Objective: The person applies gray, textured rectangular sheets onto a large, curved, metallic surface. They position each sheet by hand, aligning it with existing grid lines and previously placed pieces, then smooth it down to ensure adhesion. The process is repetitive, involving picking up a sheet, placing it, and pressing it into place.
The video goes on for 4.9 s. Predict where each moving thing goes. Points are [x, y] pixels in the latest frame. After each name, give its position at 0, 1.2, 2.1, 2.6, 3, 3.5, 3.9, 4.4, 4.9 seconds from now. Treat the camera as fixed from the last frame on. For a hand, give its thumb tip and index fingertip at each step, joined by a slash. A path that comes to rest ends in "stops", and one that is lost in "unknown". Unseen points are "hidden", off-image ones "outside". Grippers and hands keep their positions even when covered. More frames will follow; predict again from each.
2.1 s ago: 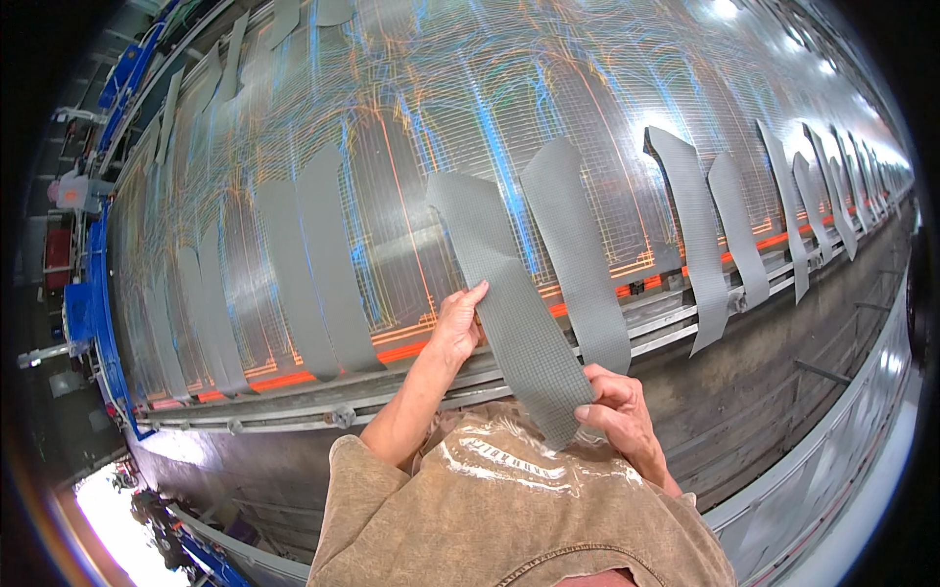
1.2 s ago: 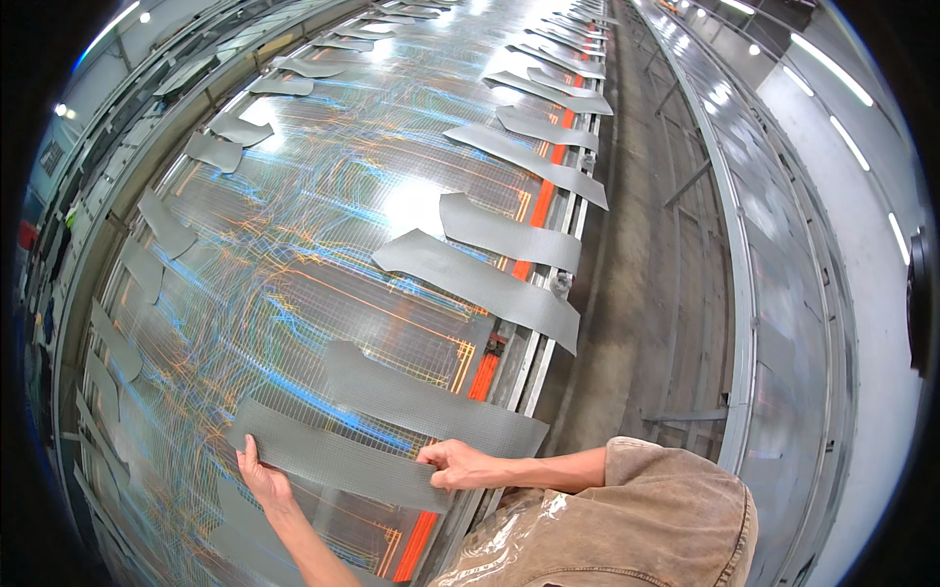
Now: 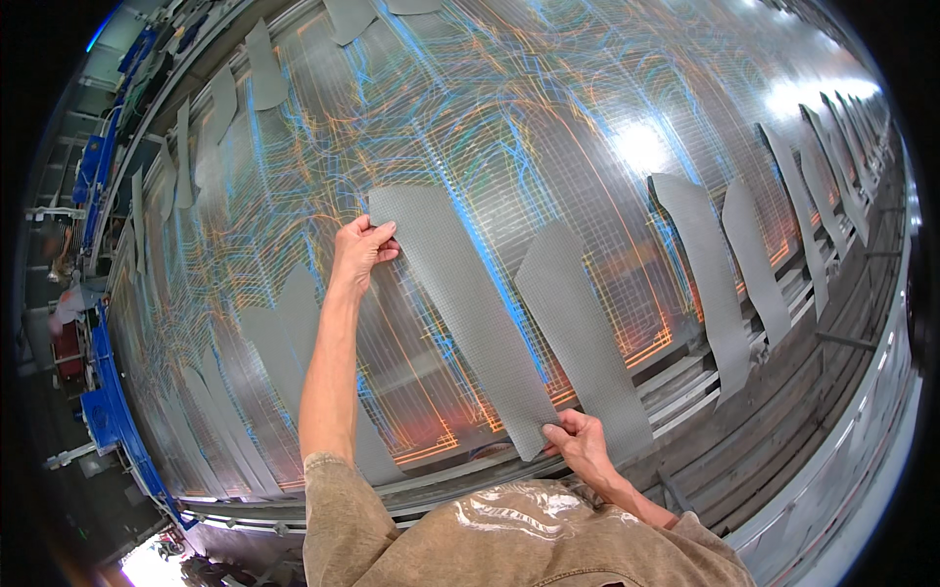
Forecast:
right hand: [545, 428]/[543, 428] [547, 420]/[557, 429] [547, 412]/[554, 423] [544, 410]/[552, 422] [547, 410]/[554, 422] [552, 411]/[560, 425] stops

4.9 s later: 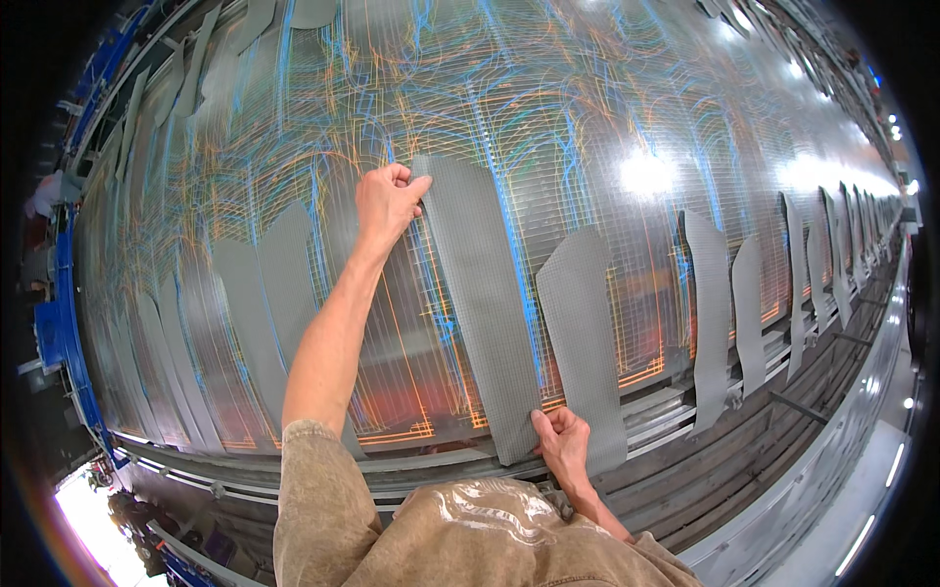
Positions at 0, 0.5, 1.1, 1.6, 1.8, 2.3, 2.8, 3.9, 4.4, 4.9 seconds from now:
long gray textured sheet: [482, 298] [484, 300] [487, 306] [485, 311] [486, 310] [487, 321] [478, 305] stops
gray textured sheet with pointed tip: [583, 343] [583, 343] [583, 343] [583, 343] [583, 343] [583, 343] [583, 343] [572, 352] [586, 376] [606, 293]
left hand: [426, 179]/[416, 187] [427, 179]/[416, 186] [482, 236]/[467, 187] [483, 225]/[479, 181] [480, 218]/[478, 175] [501, 282]/[503, 230] [511, 417]/[523, 372] [563, 405]/[557, 405] [558, 332]/[567, 336] [552, 173]/[547, 161]
right hand: [537, 412]/[539, 428] [536, 412]/[538, 428] [533, 413]/[536, 429] [530, 413]/[534, 429] [531, 414]/[535, 430] [530, 411]/[533, 425] [524, 428]/[539, 414] [605, 449]/[613, 446] [631, 476]/[639, 476] [644, 405]/[654, 411]

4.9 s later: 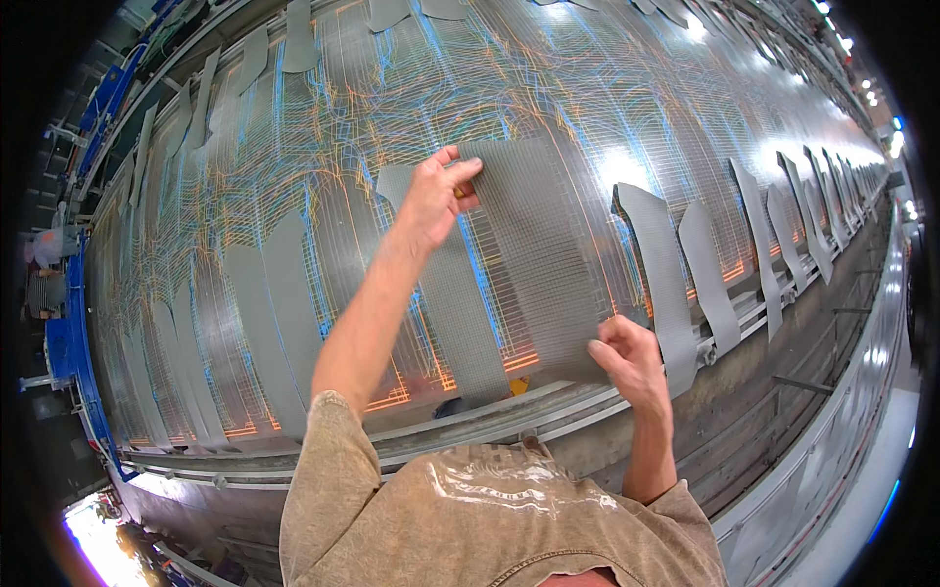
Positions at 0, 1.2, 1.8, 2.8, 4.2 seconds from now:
gray textured sheet with pointed tip: [543, 257] [514, 257] [505, 269] [503, 267] [499, 264]
left hand: [474, 161]/[475, 155] [466, 155]/[463, 154] [456, 171]/[451, 169] [454, 169]/[448, 167] [445, 149]/[443, 148]
right hand: [591, 348]/[602, 354] [559, 365]/[564, 364] [549, 355]/[554, 359] [545, 369]/[560, 370] [544, 370]/[559, 373]

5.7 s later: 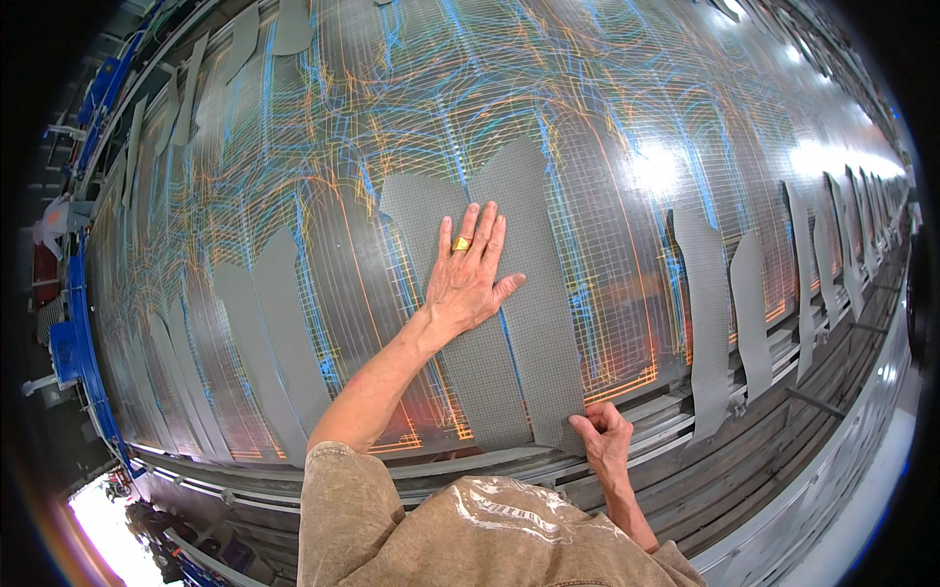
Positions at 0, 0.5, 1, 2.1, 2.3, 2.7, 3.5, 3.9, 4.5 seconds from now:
gray textured sheet with pointed tip: [535, 291] [535, 290] [535, 293] [531, 292] [531, 292] [529, 292] [541, 295] [534, 298] [544, 308]

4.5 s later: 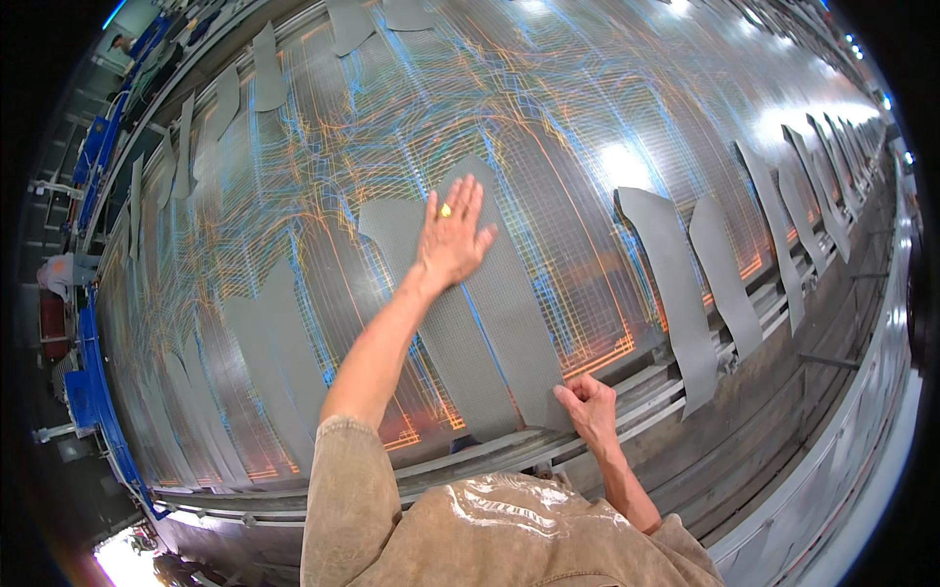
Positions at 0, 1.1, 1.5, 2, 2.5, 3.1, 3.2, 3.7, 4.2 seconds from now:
left hand: [493, 231]/[477, 188] [518, 386]/[549, 355] [509, 375]/[503, 332] [448, 220]/[431, 181] [506, 360]/[500, 311] [499, 327]/[472, 286] [498, 296]/[468, 259] [490, 228]/[444, 205] [495, 227]/[447, 204]
right hand: [559, 388]/[568, 394] [557, 389]/[572, 378] [511, 402]/[529, 355] [515, 412]/[532, 360] [513, 408]/[528, 359] [650, 432]/[652, 408] [650, 428]/[652, 406] [620, 420]/[620, 398] [603, 410]/[605, 386]

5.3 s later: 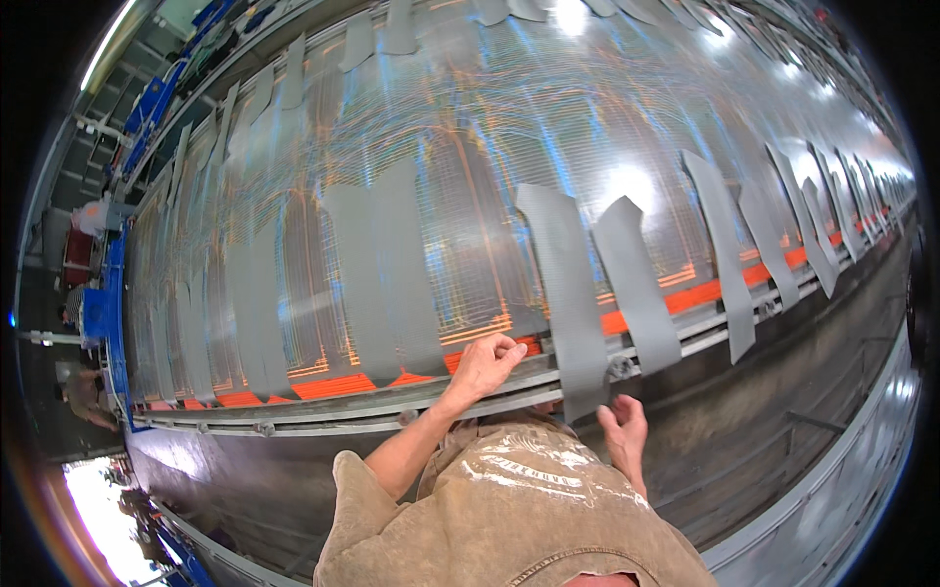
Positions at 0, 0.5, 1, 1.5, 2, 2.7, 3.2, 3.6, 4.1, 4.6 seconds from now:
long gray textured sheet: [568, 291] [566, 297] [570, 301] [544, 226] [550, 233] [547, 233] [549, 229] [549, 228] [540, 233] [542, 233]
left hand: [522, 343]/[510, 348] [550, 327]/[550, 335] [536, 240]/[542, 243] [489, 159]/[488, 157] [482, 143]/[478, 146] [485, 144]/[477, 148] [489, 146]/[480, 152] [489, 145]/[480, 150] [484, 143]/[475, 147] [486, 142]/[474, 145]
right hand: [603, 408]/[617, 398] [588, 398]/[586, 392] [605, 393]/[603, 389] [604, 324]/[602, 321] [593, 322]/[591, 324] [594, 325]/[593, 331] stops

